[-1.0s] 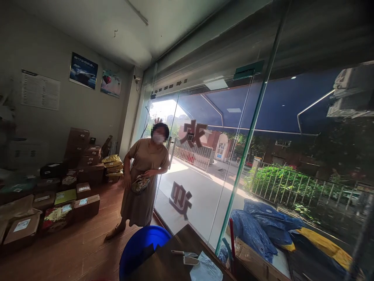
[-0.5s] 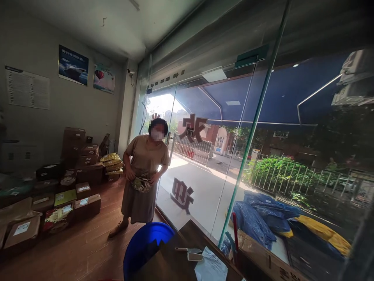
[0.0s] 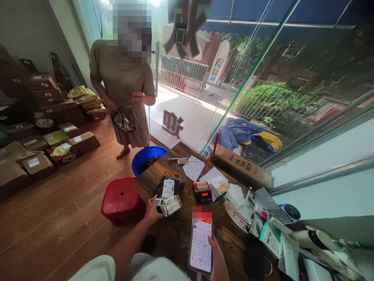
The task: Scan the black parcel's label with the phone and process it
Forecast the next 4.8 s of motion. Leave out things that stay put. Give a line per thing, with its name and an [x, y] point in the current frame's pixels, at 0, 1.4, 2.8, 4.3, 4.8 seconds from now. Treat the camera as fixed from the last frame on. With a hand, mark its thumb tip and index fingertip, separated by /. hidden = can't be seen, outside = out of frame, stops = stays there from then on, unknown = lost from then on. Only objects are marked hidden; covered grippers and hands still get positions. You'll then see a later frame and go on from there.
smartphone with white cable: [201, 242] [197, 230] [182, 237] [172, 203] [172, 202]
small labeled cardboard box: [172, 205] [178, 208] [175, 203] hidden [167, 222]
left hand: [161, 214]/[156, 194] [166, 220]/[171, 198] [173, 211]/[170, 192] unknown
right hand: [207, 234]/[205, 233] [202, 224]/[200, 222] [192, 223]/[181, 222] [178, 193]/[172, 196] [177, 191]/[172, 195]

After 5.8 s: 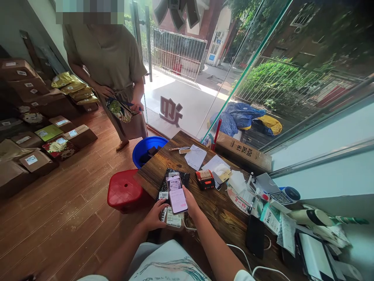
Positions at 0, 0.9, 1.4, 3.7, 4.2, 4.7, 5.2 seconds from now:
smartphone with white cable: [176, 194] [177, 193] [178, 196] [193, 222] [193, 225] [193, 224] [193, 221]
black plastic parcel: [173, 176] [173, 176] [175, 177] [186, 177] [184, 174] [184, 174] [188, 178]
small labeled cardboard box: [173, 218] [187, 216] stops
right hand: [180, 184]/[176, 187] [181, 183]/[177, 187] [184, 185]/[178, 188] [209, 214]/[196, 207] [208, 218]/[196, 211] [208, 217]/[196, 213] [207, 214]/[196, 210]

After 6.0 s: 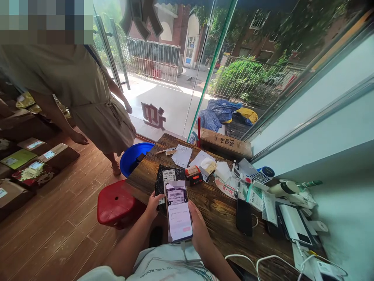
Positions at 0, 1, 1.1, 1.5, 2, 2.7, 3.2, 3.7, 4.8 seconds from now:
smartphone with white cable: [179, 212] [183, 216] [184, 217] [190, 220] [197, 220] [195, 218] [196, 221] stops
black plastic parcel: [169, 179] [164, 192] stops
left hand: [165, 194]/[162, 191] [176, 194]/[178, 202] [178, 194]/[178, 204] [187, 208]/[189, 209] [190, 243]/[192, 207] [191, 229]/[188, 204] [189, 236]/[191, 205] [191, 247]/[187, 204] [189, 245]/[190, 203]
right hand: [190, 203]/[185, 200] [191, 207]/[186, 206] [191, 207]/[186, 206] [198, 213]/[193, 212] [205, 216]/[199, 210] [196, 230]/[197, 210] [197, 228]/[197, 211] [202, 219]/[198, 211] [205, 212]/[199, 212]

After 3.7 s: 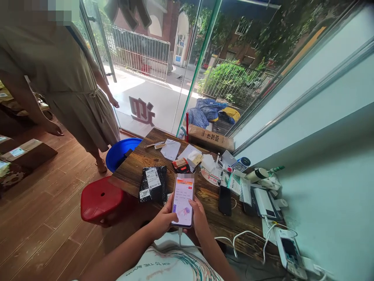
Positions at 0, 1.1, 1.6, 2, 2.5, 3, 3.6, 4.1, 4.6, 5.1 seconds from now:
smartphone with white cable: [183, 201] [183, 201] [184, 202] [189, 206] [188, 206] [188, 205] [186, 206] [184, 204] [193, 206] [194, 212]
left hand: [177, 223]/[175, 189] [175, 221]/[177, 188] [176, 220]/[177, 189] [180, 225]/[190, 195] [180, 225]/[187, 194] [179, 224]/[186, 195] [177, 223]/[185, 195] [177, 223]/[183, 194] [189, 232]/[187, 194] [188, 233]/[190, 201]
right hand: [188, 198]/[185, 194] [190, 192]/[185, 193] [189, 191]/[186, 192] [193, 185]/[194, 187] [188, 183]/[192, 186] [195, 184]/[195, 187] [194, 184]/[193, 189] [187, 196]/[185, 193] [197, 207]/[191, 199] [198, 209]/[193, 204]

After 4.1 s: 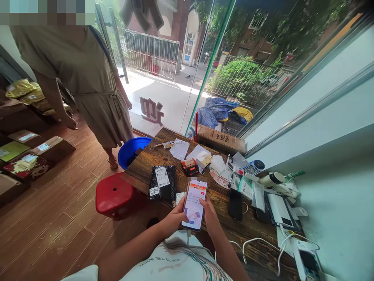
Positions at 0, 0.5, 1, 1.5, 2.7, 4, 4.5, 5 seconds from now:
smartphone with white cable: [195, 205] [204, 207] [204, 213] [201, 207] [200, 203] [200, 206] stops
left hand: [187, 223]/[192, 195] [199, 233]/[197, 195] [198, 234]/[200, 202] [194, 228]/[194, 198] [195, 221]/[190, 192] [193, 225]/[188, 192] stops
right hand: [198, 197]/[195, 193] [208, 209]/[201, 200] [209, 211]/[202, 206] [207, 197]/[202, 198] [204, 216]/[200, 197] [211, 196]/[202, 200] [208, 202]/[201, 201] [207, 200]/[199, 200]

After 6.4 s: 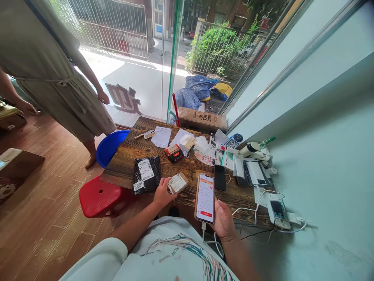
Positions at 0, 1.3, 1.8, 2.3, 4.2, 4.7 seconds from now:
smartphone with white cable: [205, 198] [197, 195] [197, 194] [196, 195] [195, 196] [193, 193]
small labeled cardboard box: [177, 184] [168, 180] [169, 181] stops
left hand: [174, 192]/[171, 179] [171, 185]/[161, 175] [163, 193]/[161, 174] [163, 195]/[162, 175] [167, 187]/[159, 174] [162, 184]/[163, 178]
right hand: [218, 198]/[203, 187] [197, 213]/[197, 187] [197, 212]/[197, 187] [197, 213]/[196, 186] [196, 214]/[195, 188] [200, 184]/[193, 185]

